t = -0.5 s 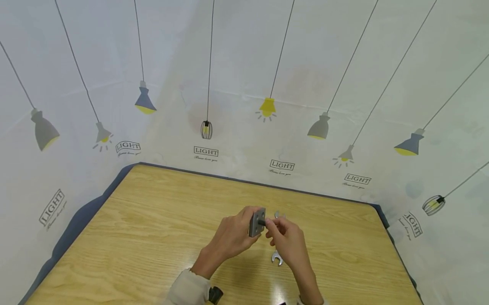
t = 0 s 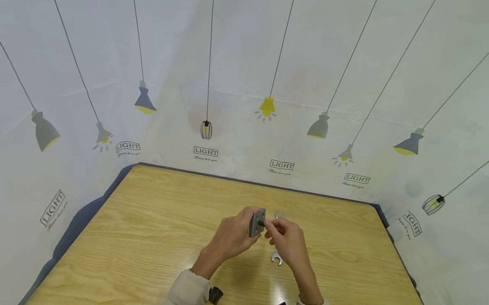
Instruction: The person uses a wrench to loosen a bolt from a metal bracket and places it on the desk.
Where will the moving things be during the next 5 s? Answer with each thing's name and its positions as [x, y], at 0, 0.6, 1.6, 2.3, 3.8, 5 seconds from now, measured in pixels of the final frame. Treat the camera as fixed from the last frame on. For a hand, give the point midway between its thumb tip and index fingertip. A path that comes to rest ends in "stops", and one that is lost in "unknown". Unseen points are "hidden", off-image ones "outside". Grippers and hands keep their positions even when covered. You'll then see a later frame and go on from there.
gray square metal bracket: [258, 223] [257, 222] [256, 221] [257, 221] [256, 221] [245, 228]
left hand: [260, 219] [260, 219] [260, 217] [260, 217] [259, 217] [250, 224]

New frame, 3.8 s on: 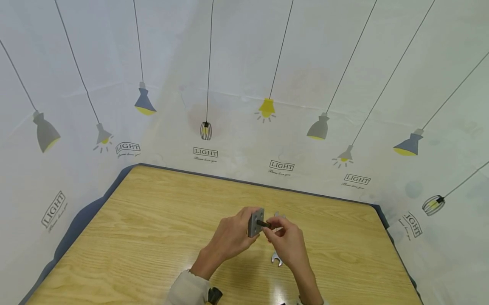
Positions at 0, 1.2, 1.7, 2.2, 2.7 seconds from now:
gray square metal bracket: [256, 222] [244, 229] stops
black bolt: [264, 224] [266, 231] [262, 233] stops
left hand: [259, 218] [249, 225] [245, 225] stops
right hand: [264, 222] [264, 230] stops

